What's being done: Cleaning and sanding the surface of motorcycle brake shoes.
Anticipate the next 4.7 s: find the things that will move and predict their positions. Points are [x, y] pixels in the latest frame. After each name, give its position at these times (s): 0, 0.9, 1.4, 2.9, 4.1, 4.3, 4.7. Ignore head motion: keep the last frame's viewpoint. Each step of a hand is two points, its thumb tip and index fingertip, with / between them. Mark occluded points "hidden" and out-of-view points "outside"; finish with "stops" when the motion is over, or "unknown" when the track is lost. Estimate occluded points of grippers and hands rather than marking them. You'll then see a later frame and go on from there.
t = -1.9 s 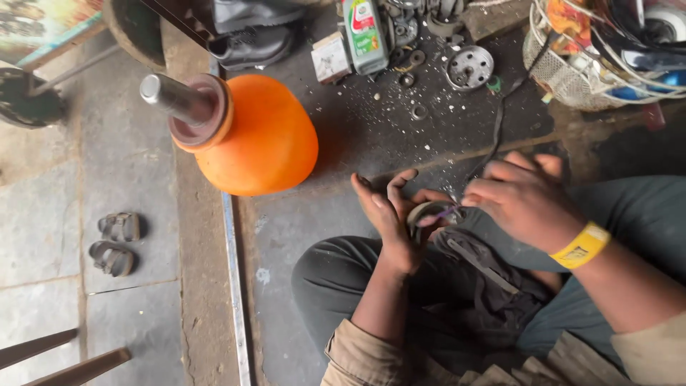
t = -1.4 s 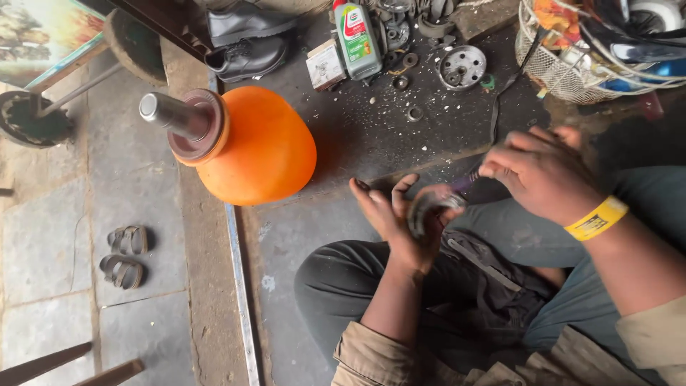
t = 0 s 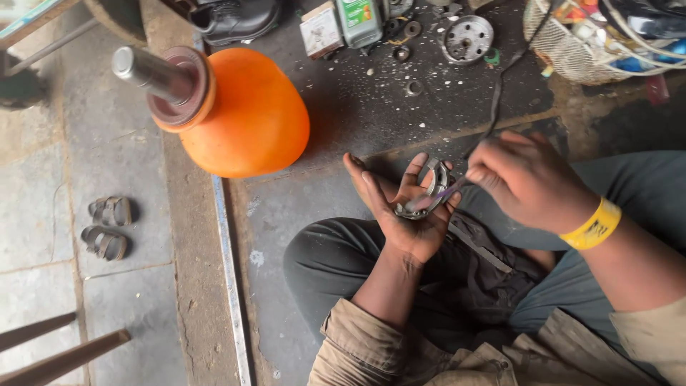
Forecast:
curved brake shoe: [431, 195] [430, 188] [428, 197] [384, 181] [387, 172] stops
purple toothbrush: [450, 190] [458, 177] [461, 189] [418, 176] [421, 204] [410, 225] [423, 215]
left hand: [359, 176]/[419, 157] [374, 167]/[349, 155] [370, 160]/[353, 160] [354, 192]/[344, 150] [348, 187]/[355, 146] [351, 189]/[356, 147] [335, 182]/[355, 148]
right hand: [465, 176]/[476, 166] [475, 163]/[494, 160] [482, 164]/[498, 155] [434, 191]/[442, 204] [426, 211]/[438, 240] [418, 229]/[431, 258] [438, 227]/[442, 253]

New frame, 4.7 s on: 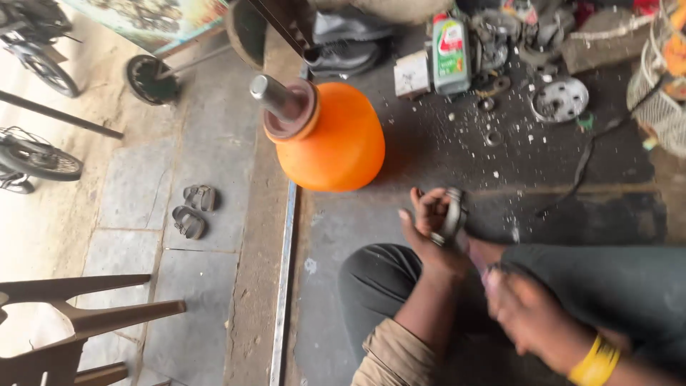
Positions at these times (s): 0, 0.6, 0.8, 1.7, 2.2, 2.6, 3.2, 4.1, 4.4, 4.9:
curved brake shoe: [451, 218] [496, 250] [501, 250] [483, 260] [473, 254] [452, 250] [466, 242] [463, 253] [478, 249] [497, 249]
purple toothbrush: [479, 265] [514, 229] [526, 218] [522, 222] [518, 259] [543, 233] [518, 212] stops
flat metal saw blade: [530, 308] [530, 308] [530, 308] [530, 308] [530, 308] [530, 308] [510, 284] [518, 265] [533, 232] [513, 239]
left hand: [398, 216]/[421, 189] [421, 218]/[505, 219] [439, 213]/[515, 217] [419, 219]/[443, 206] [417, 224]/[406, 194] [398, 223]/[401, 193] [419, 205]/[410, 193] [414, 212]/[434, 209] [445, 223]/[459, 218] [469, 217]/[498, 238]
right hand: [494, 280]/[494, 307] [505, 269]/[503, 205] [508, 267]/[504, 211] [511, 247]/[494, 243] [511, 265]/[524, 264] [561, 251]/[546, 227] [540, 316]/[534, 313] [537, 288]/[526, 259] [549, 253]/[528, 214] [520, 250]/[528, 246]

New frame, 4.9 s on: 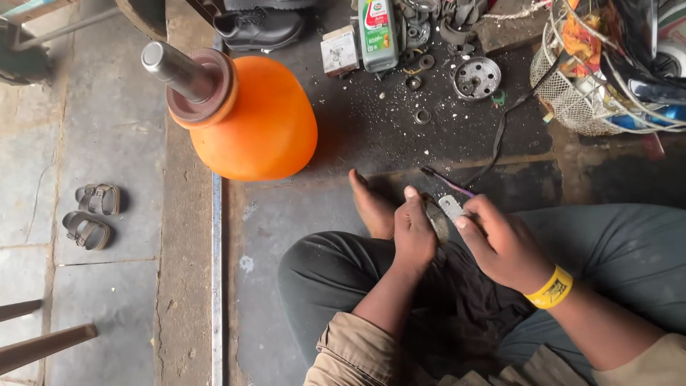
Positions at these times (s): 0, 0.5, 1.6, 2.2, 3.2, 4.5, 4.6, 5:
curved brake shoe: [436, 222] [436, 223] [466, 255] [457, 249] [464, 240] [456, 251] [458, 253] [459, 258]
flat metal saw blade: [456, 212] [445, 221] [475, 246] [469, 249] hidden [482, 249] [478, 249] [473, 250]
left hand: [410, 192]/[437, 210] [412, 191]/[444, 206] [456, 214]/[477, 230] [439, 207]/[460, 219] [445, 213]/[461, 231] [447, 205]/[475, 225] [447, 209]/[471, 221] [450, 219]/[469, 230]
right hand: [460, 221]/[466, 217] [452, 225]/[461, 229] [460, 224]/[465, 231] [457, 231]/[463, 231] [436, 209]/[429, 207] [459, 216]/[464, 227] [457, 219]/[464, 229] [453, 223]/[459, 230]

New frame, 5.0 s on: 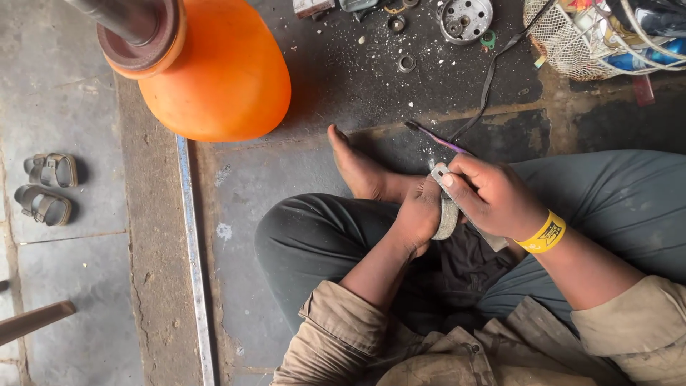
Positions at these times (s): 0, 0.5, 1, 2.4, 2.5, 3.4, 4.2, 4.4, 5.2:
curved brake shoe: [447, 216] [443, 218] [445, 216] [444, 211] [445, 214] [420, 187] [434, 193] [419, 186] [410, 183]
flat metal saw blade: [466, 206] [455, 208] [462, 201] [453, 201] [455, 202] [431, 198] [456, 185] [447, 198] [416, 197]
left hand: [438, 175]/[457, 185] [430, 169]/[452, 184] [430, 179]/[450, 183] [416, 168]/[442, 179] [422, 172]/[447, 183] [373, 138]/[368, 137] [411, 153]/[438, 162] [395, 148]/[426, 151] [393, 171]/[416, 162]
right hand: [443, 178]/[449, 185] [441, 190]/[450, 193] [442, 179]/[453, 184] [436, 182]/[449, 186] [438, 180]/[450, 185] [417, 178]/[429, 181] [441, 154]/[451, 160] [431, 171]/[439, 177] [417, 193]/[434, 197]

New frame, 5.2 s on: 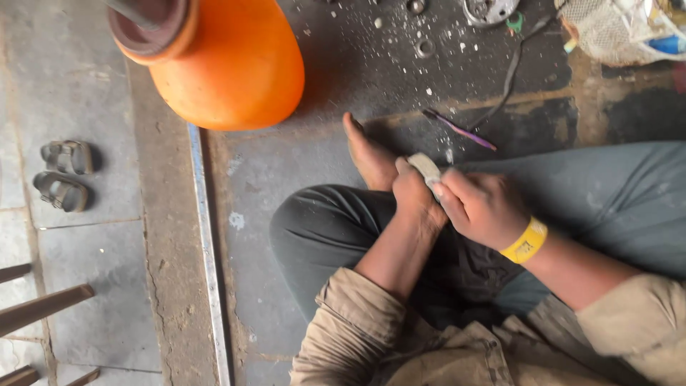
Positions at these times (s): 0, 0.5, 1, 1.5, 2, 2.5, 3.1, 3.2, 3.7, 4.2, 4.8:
curved brake shoe: [427, 172] [434, 174] [447, 181] [441, 186] [442, 184] [454, 187] [447, 175] [453, 179] [466, 192] [471, 206] [467, 200]
flat metal saw blade: [436, 187] [444, 172] [451, 162] [446, 185] [452, 159] [458, 154] [490, 194] [484, 196] [494, 190] [493, 194] [487, 189]
left hand: [409, 159]/[434, 150] [408, 154]/[433, 156] [419, 145]/[443, 149] [423, 143]/[447, 158] [418, 156]/[445, 158] [424, 142]/[453, 155] [422, 130]/[449, 153] [432, 133]/[454, 159] [455, 136]/[485, 171] [465, 161]/[485, 176] [457, 145]/[484, 165]
right hand: [437, 182]/[455, 187] [446, 174]/[458, 180] [448, 158]/[462, 164] [451, 182]/[463, 184] [455, 166]/[465, 172] [456, 158]/[468, 163] [478, 154]/[482, 163] [471, 161]/[481, 170] [472, 156]/[479, 169] [470, 166]/[487, 174] [470, 159]/[480, 164]

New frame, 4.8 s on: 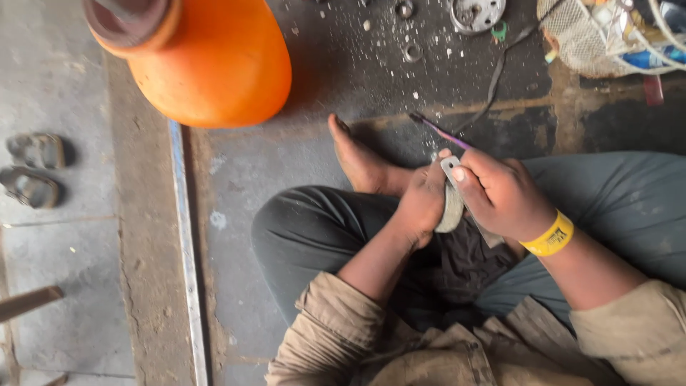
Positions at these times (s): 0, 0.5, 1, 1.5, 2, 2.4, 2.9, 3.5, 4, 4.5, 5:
curved brake shoe: [451, 209] [452, 212] [450, 209] [448, 204] [424, 187] [433, 184] [434, 194] [459, 314] [372, 188] [379, 181] [423, 190]
flat metal saw blade: [471, 202] [469, 201] [468, 201] [464, 196] [428, 198] [439, 188] [461, 202] [476, 174] [569, 175] [462, 184] [442, 202]
left hand: [443, 155]/[467, 175] [444, 161]/[469, 178] [445, 163]/[467, 176] [438, 157]/[462, 172] [408, 155]/[432, 161] [410, 154]/[436, 155] [409, 159]/[438, 160] [405, 231]/[462, 312] [328, 161]/[347, 163] [343, 139]/[372, 156] [389, 152]/[424, 166]
right hand: [454, 172]/[464, 176] [456, 171]/[467, 180] [454, 173]/[469, 182] [453, 172]/[468, 179] [429, 194]/[447, 200] [433, 181]/[449, 189] [457, 173]/[465, 181] [487, 152]/[479, 170] [572, 166]/[566, 168] [472, 197]/[465, 178] [450, 207]/[458, 209]

